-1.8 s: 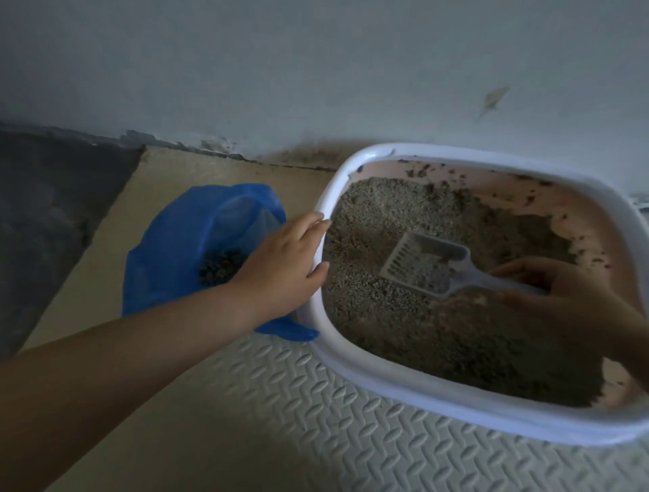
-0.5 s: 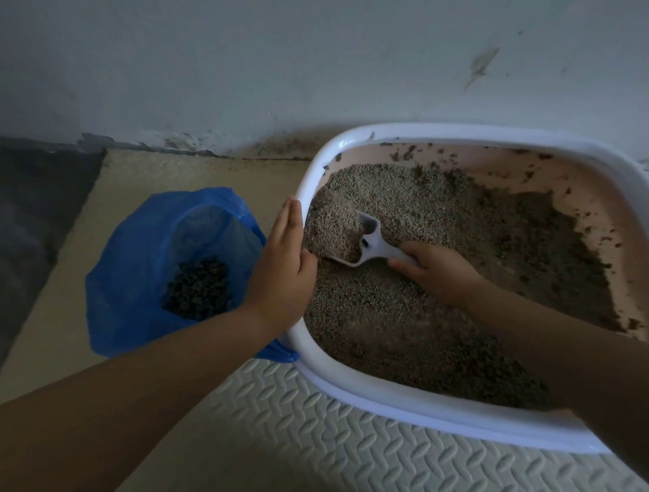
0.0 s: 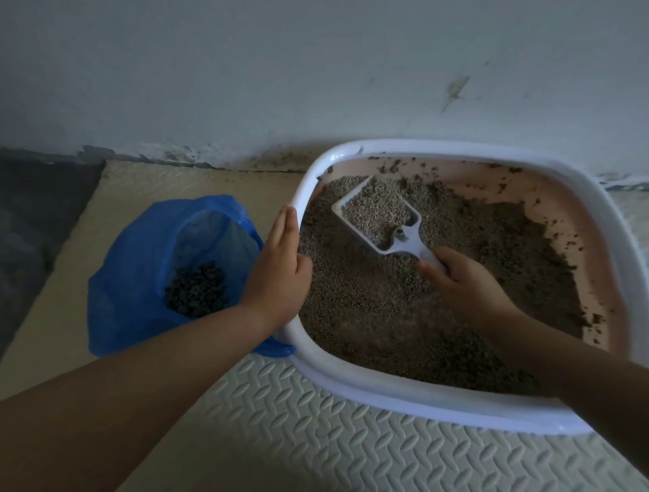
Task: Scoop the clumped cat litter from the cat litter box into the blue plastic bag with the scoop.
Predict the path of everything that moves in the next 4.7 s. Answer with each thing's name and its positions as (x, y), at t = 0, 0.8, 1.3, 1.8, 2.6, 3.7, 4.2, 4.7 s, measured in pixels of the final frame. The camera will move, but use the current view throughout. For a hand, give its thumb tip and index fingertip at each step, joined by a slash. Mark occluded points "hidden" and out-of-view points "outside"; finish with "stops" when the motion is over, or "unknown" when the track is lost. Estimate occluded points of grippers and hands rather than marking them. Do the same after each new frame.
light grey slotted litter scoop: (393, 227) (412, 226) (406, 231) (383, 256) (353, 233) (417, 237) (451, 244) (415, 214)
left hand: (302, 248)/(290, 201) (303, 249)/(291, 202) (304, 247)/(291, 200) (304, 249)/(290, 202) (304, 248)/(292, 200) (305, 249)/(292, 202) (311, 257)/(293, 206) (312, 256)/(294, 205)
right hand: (419, 263)/(434, 280) (438, 270)/(447, 287) (439, 268)/(445, 281) (411, 262)/(420, 270) (380, 249)/(372, 238) (449, 274)/(445, 267) (468, 272)/(457, 281) (414, 244)/(417, 245)

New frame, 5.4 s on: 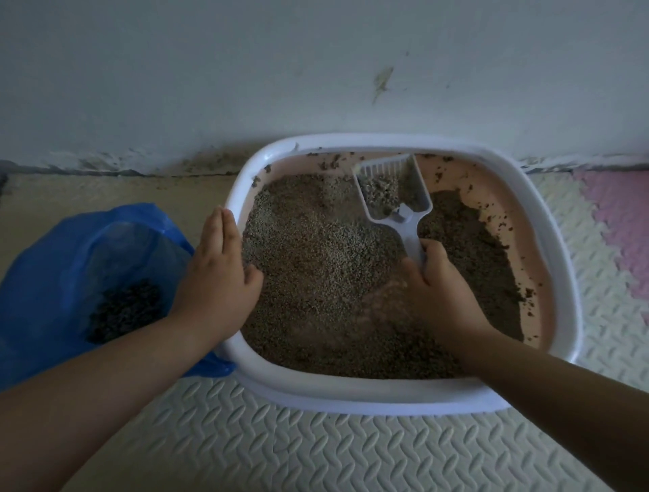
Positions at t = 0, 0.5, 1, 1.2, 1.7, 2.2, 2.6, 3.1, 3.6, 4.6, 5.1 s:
light grey slotted litter scoop: (399, 206) (380, 207) (364, 228) (361, 233) (264, 266) (142, 296) (93, 277) (107, 286) (117, 286) (332, 274) (335, 261)
left hand: (254, 261)/(226, 206) (253, 259)/(228, 206) (253, 259)/(226, 206) (252, 258)/(226, 207) (124, 279)/(132, 244) (52, 314)/(64, 255) (12, 330)/(28, 261) (20, 323)/(34, 255) (39, 319)/(46, 253) (201, 280)/(204, 236) (314, 292)/(314, 293)
right hand: (401, 259)/(401, 253) (398, 264)/(395, 259) (393, 273)/(393, 268) (390, 277)/(390, 270) (318, 295)/(307, 280) (197, 292)/(188, 288) (165, 288)/(117, 256) (177, 282)/(154, 261) (193, 277)/(176, 260) (382, 271)/(364, 274) (347, 308)/(338, 278)

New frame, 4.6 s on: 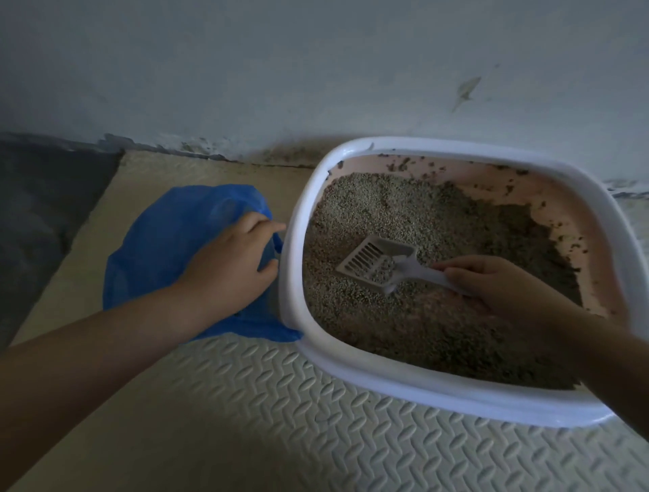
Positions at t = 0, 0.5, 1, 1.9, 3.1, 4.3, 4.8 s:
light grey slotted litter scoop: (393, 267) (398, 255) (399, 258) (407, 244) (507, 242) (417, 218) (432, 204)
left hand: (279, 253)/(286, 216) (375, 280)/(372, 283) (414, 288)/(405, 299) (387, 238)/(387, 238) (485, 250)/(475, 242) (389, 220)/(383, 228) (416, 195)/(402, 200)
right hand: (443, 271)/(425, 270) (404, 299)/(398, 271) (410, 313)/(394, 281) (542, 376)/(542, 393) (536, 377)/(540, 393) (542, 375)/(536, 390) (540, 375)/(534, 391)

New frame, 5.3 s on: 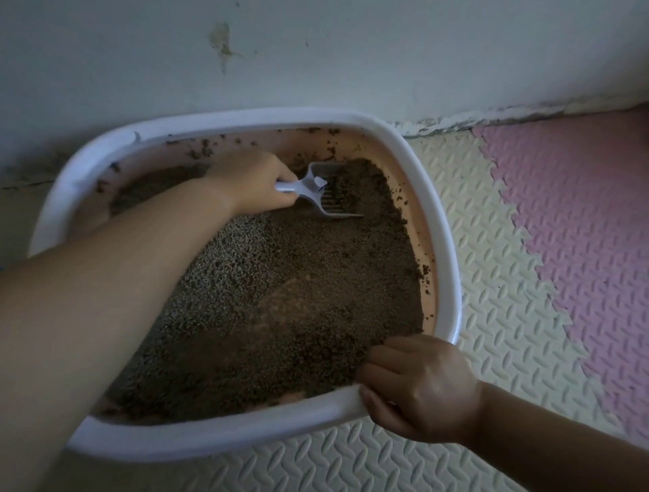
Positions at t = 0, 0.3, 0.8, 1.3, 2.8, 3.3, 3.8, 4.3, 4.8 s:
light grey slotted litter scoop: (322, 190) (340, 212) (346, 219) (286, 230) (300, 256) (358, 244) (358, 245) (362, 246) (340, 237)
left hand: (296, 189)/(304, 190) (317, 223)/(313, 223) (314, 235)/(307, 214) (240, 256)/(237, 228) (268, 247)/(255, 252) (331, 248)/(334, 238) (325, 256)/(331, 244) (327, 260)/(331, 249) (305, 255)/(298, 247)

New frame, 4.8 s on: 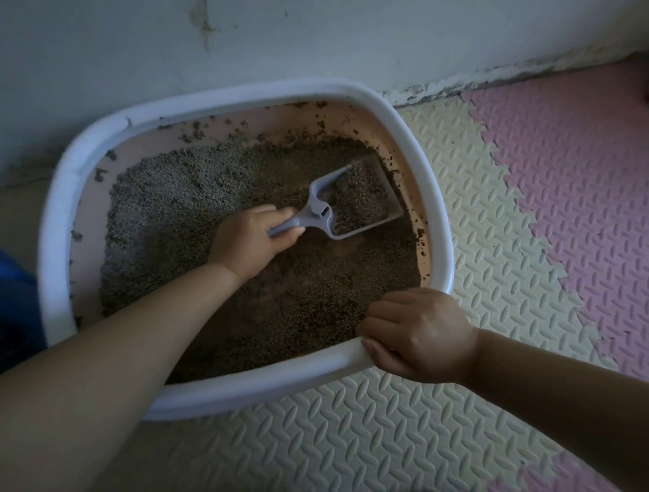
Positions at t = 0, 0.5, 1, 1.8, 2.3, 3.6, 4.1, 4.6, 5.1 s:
light grey slotted litter scoop: (335, 206) (284, 232) (246, 232) (263, 247) (277, 244) (282, 311) (348, 278) (340, 239) (264, 240)
left hand: (301, 225)/(294, 220) (236, 254)/(228, 227) (199, 263)/(196, 226) (208, 267)/(214, 233) (234, 261)/(233, 235) (253, 312)/(228, 313) (324, 285)/(316, 286) (306, 261)/(304, 245) (226, 274)/(217, 247)

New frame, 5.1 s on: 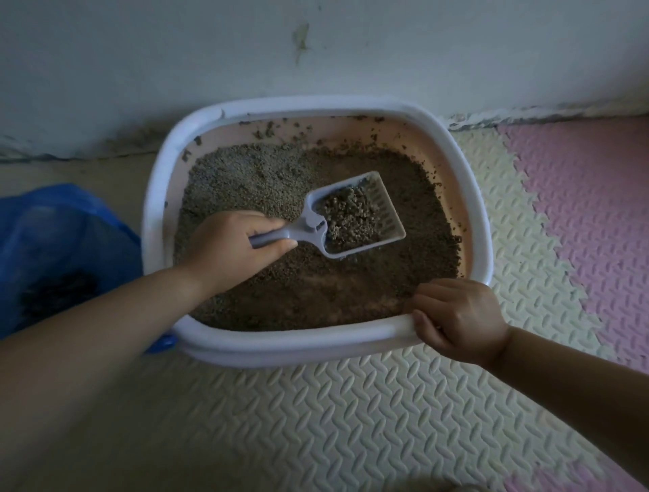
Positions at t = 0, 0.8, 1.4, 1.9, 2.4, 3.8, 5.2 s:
light grey slotted litter scoop: (331, 222) (303, 242) (297, 236) (290, 257) (294, 255) (298, 210) (310, 170)
left hand: (298, 245)/(288, 224) (266, 249)/(261, 226) (260, 251)/(254, 228) (251, 264)/(252, 238) (251, 261)/(256, 242) (272, 224)/(267, 214) (287, 173)/(279, 184)

